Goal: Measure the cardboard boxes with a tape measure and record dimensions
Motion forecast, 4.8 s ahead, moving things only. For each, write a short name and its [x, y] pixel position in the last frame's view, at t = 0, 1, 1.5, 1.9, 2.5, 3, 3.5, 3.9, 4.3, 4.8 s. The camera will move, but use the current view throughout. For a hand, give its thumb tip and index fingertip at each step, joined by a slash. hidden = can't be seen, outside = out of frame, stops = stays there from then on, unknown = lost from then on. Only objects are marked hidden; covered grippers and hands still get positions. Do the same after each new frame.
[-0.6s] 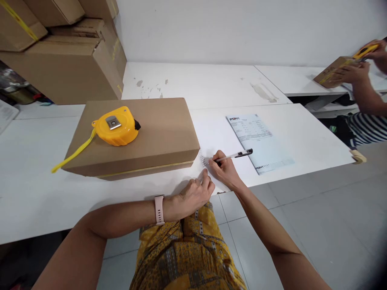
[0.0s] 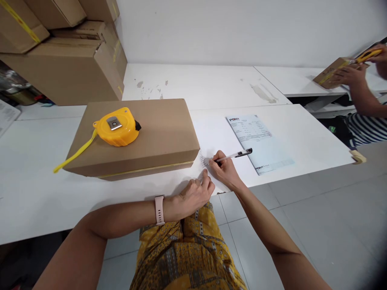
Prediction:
yellow tape measure: [117, 128] [117, 128] [117, 128] [121, 127] [83, 137] [40, 130] [43, 134] [38, 140] [30, 151] [26, 152]
black and clear pen: [233, 156] [211, 163] stops
right hand: [210, 160]/[215, 164] [226, 156]/[222, 141] [232, 149]/[233, 137] [173, 123]/[165, 119] [145, 92]/[165, 127] [184, 113]/[193, 128] [180, 115]/[187, 127] [177, 114]/[185, 127] [173, 113]/[165, 109] [173, 111]/[166, 111]

